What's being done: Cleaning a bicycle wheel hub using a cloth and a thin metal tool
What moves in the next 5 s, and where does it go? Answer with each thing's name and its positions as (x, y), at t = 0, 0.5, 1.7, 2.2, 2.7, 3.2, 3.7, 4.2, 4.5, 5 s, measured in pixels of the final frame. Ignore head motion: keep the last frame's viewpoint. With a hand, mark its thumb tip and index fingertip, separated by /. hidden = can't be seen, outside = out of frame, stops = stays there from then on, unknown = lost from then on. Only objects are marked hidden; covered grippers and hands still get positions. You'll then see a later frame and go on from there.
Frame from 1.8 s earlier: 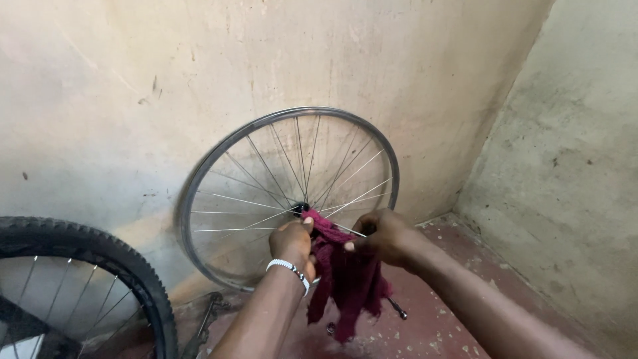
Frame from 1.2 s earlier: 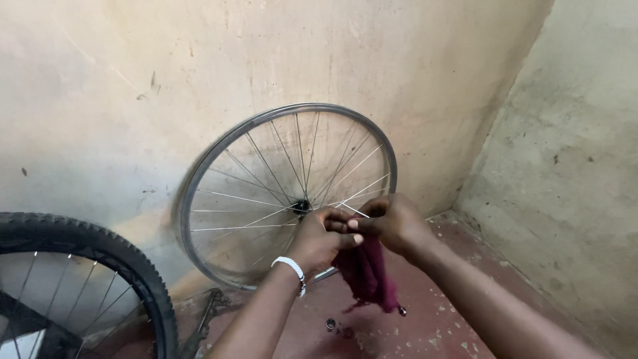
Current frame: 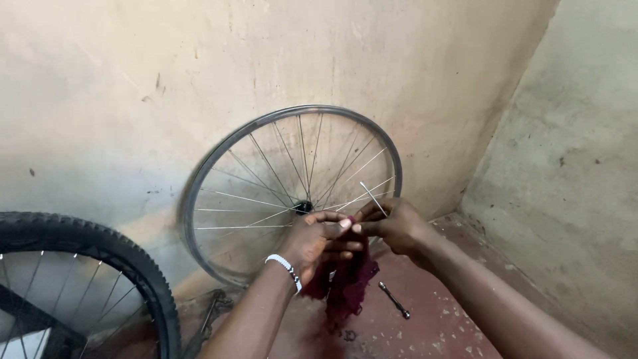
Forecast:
maroon cloth: (346, 277) (348, 285) (344, 279) (338, 284) (339, 299) (323, 276) stops
thin screwdriver with dark handle: (382, 210) (374, 215) (344, 228) (343, 230) (331, 246) (327, 229) (331, 232) (332, 242) (341, 237) (346, 237)
left hand: (347, 222)/(345, 219) (351, 237)/(345, 226) (329, 219)/(326, 218) (335, 226)/(330, 223) (319, 249)/(318, 245) (308, 235)/(312, 227) (304, 230)/(309, 229) (306, 231)/(309, 231) (309, 235)/(312, 234) (326, 244)/(327, 239)
right hand: (353, 234)/(357, 220) (355, 236)/(355, 227) (348, 232)/(349, 251) (347, 234)/(344, 232) (329, 251)/(327, 247) (322, 232)/(322, 230) (324, 233)/(325, 232) (330, 240)/(331, 239) (326, 236)/(328, 232) (331, 233)/(334, 239)

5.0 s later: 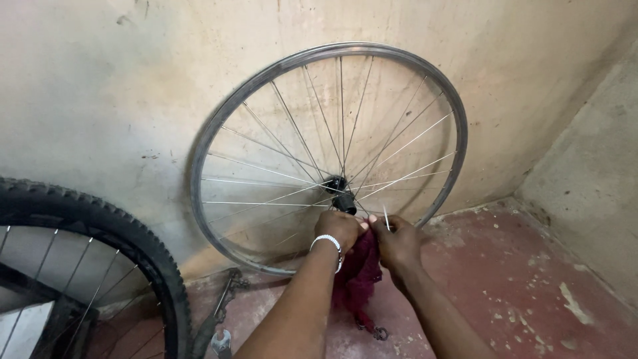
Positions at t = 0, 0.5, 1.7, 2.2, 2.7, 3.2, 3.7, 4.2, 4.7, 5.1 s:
maroon cloth: (358, 273) (353, 266) (346, 275) (358, 273) (358, 267) (353, 272) (359, 269) (363, 266) (356, 252) (332, 264)
thin screwdriver with dark handle: (388, 225) (380, 233) (379, 231) (371, 235) (364, 216) (358, 209) (368, 216) (384, 219) (369, 205) (378, 199)
left hand: (360, 231)/(362, 225) (349, 222)/(353, 218) (351, 224)/(350, 223) (355, 217)/(353, 218) (341, 203)/(343, 209) (360, 205)/(348, 215) (350, 202)/(348, 203) (344, 194)/(340, 205) (336, 189)/(329, 202) (315, 208)/(317, 223)
right hand: (368, 220)/(371, 226) (367, 232)/(368, 245) (363, 237)/(360, 232) (362, 225)/(365, 230) (364, 220)/(359, 215) (365, 209)/(368, 213) (363, 218)/(368, 217) (381, 223)/(375, 226) (354, 208)/(363, 224) (363, 200)/(368, 217)

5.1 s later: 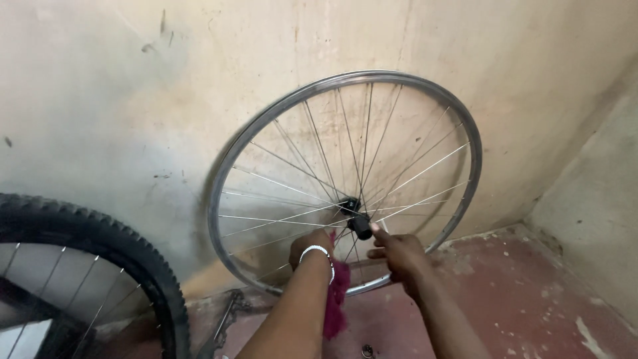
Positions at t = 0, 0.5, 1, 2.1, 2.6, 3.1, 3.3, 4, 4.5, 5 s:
silver bicycle wheel without tire: (348, 198) (348, 198) (368, 227) (346, 223) (346, 236) (349, 226) (345, 228) (352, 234) (350, 228) (351, 221)
maroon cloth: (337, 294) outside stops
thin screwdriver with dark handle: (386, 230) (378, 225) (424, 310) (460, 243) (453, 241) (442, 235) (456, 233) (455, 234) (463, 227) (460, 230)
left hand: (321, 235)/(323, 250) (344, 225)/(345, 221) outside/(379, 320) (398, 300)/(343, 254) (403, 291)/(349, 258) (406, 298)/(349, 257) (405, 297)/(349, 257) (404, 306)/(355, 253) (410, 296)/(356, 252) (405, 280)/(353, 243)
right hand: (371, 231)/(375, 247) (356, 226)/(347, 243) (398, 333)/(385, 352) (443, 250)/(448, 243) (446, 247)/(445, 239) (433, 231)/(439, 238) (449, 229)/(455, 231) (456, 240)/(452, 226) (460, 224)/(461, 222) (451, 232)/(453, 224)

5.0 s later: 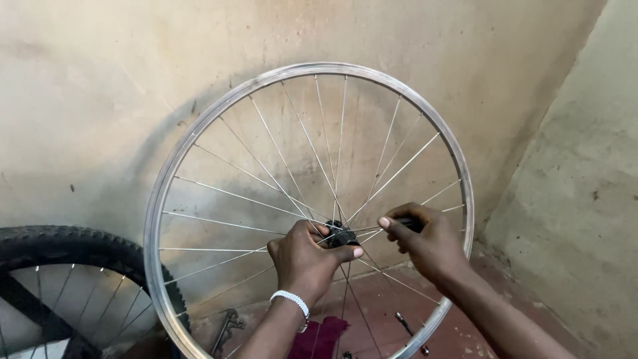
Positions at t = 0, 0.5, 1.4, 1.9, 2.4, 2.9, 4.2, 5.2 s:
silver bicycle wheel without tire: (327, 228) (328, 229) (329, 223) (327, 214) (334, 213) (333, 213) (332, 219) (337, 216)
thin screwdriver with dark handle: (390, 225) (383, 227) (383, 225) (384, 225) (375, 220) (389, 220) (372, 234) (375, 238)
left hand: (359, 257)/(328, 239) (363, 255)/(328, 241) (358, 247)/(324, 236) (338, 233)/(323, 230) (344, 233)/(326, 228) stops
right hand: (383, 226)/(387, 223) (377, 228)/(379, 231) (374, 223)/(378, 232) (378, 219)/(382, 244) (369, 220)/(377, 225) (386, 219)/(391, 227) (374, 231)/(370, 258) (379, 240)/(386, 253)

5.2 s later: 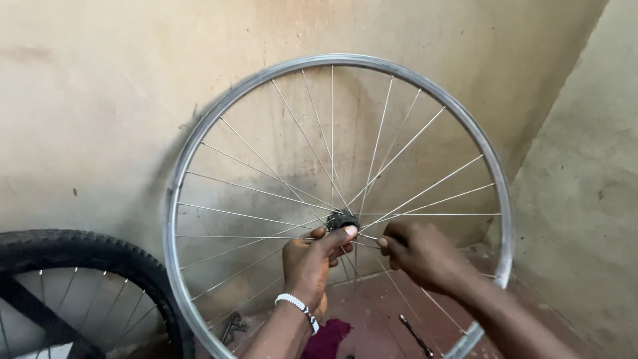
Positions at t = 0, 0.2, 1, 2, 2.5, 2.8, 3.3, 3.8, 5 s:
silver bicycle wheel without tire: (339, 217) (336, 217) (331, 219) (328, 217) (330, 225) (331, 225) (325, 222) (323, 227) (322, 219)
thin screwdriver with dark handle: (378, 239) (393, 229) (374, 241) (385, 232) (380, 230) (377, 230) (383, 233) (372, 231) (362, 239)
left hand: (347, 237)/(333, 233) (345, 236)/(329, 232) (362, 259)/(333, 243) (357, 255)/(331, 238) (334, 227)/(342, 246) (328, 224)/(340, 246) (321, 222)/(336, 242) stops
right hand: (382, 241)/(388, 255) (413, 236)/(396, 234) (380, 250)/(361, 237) (372, 235)/(358, 261) (355, 254)/(371, 248) (358, 233)/(369, 254) (344, 243)/(368, 250) (352, 260)/(363, 240) (355, 257)/(367, 249)

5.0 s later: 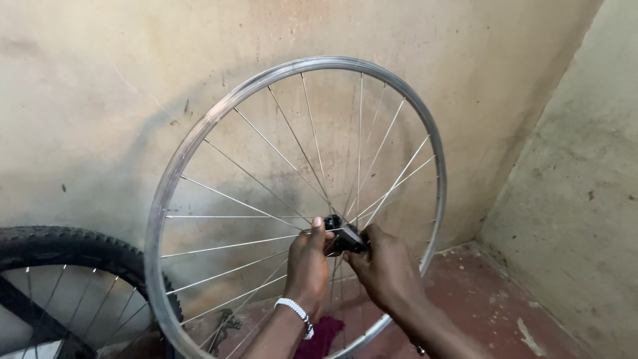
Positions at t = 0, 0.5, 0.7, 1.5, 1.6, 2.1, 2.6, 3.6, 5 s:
silver bicycle wheel without tire: (319, 220) (319, 221) (317, 222) (319, 224) (318, 224) (319, 226) (321, 225) (319, 216) (326, 249)
maroon cloth: (321, 337) (321, 337) (321, 337) (321, 337) (321, 337) (321, 337) (321, 337) (321, 337) outside
thin screwdriver with dark handle: (359, 240) (364, 229) (373, 228) (380, 228) (374, 225) (374, 226) (377, 228) (383, 230) (352, 358)
left hand: (315, 223)/(334, 241) (313, 222)/(331, 241) (310, 221)/(329, 242) (313, 220)/(332, 242) (313, 221)/(331, 244) (316, 221)/(329, 239) (317, 222)/(334, 245) (316, 222)/(330, 235) (321, 249)/(317, 267)
right hand: (352, 258)/(364, 251) (352, 258)/(355, 230) (358, 226)/(358, 255) (357, 232)/(346, 247) (350, 258)/(356, 236) (348, 263)/(359, 243) (348, 260)/(361, 241) (348, 244)/(361, 249) outside

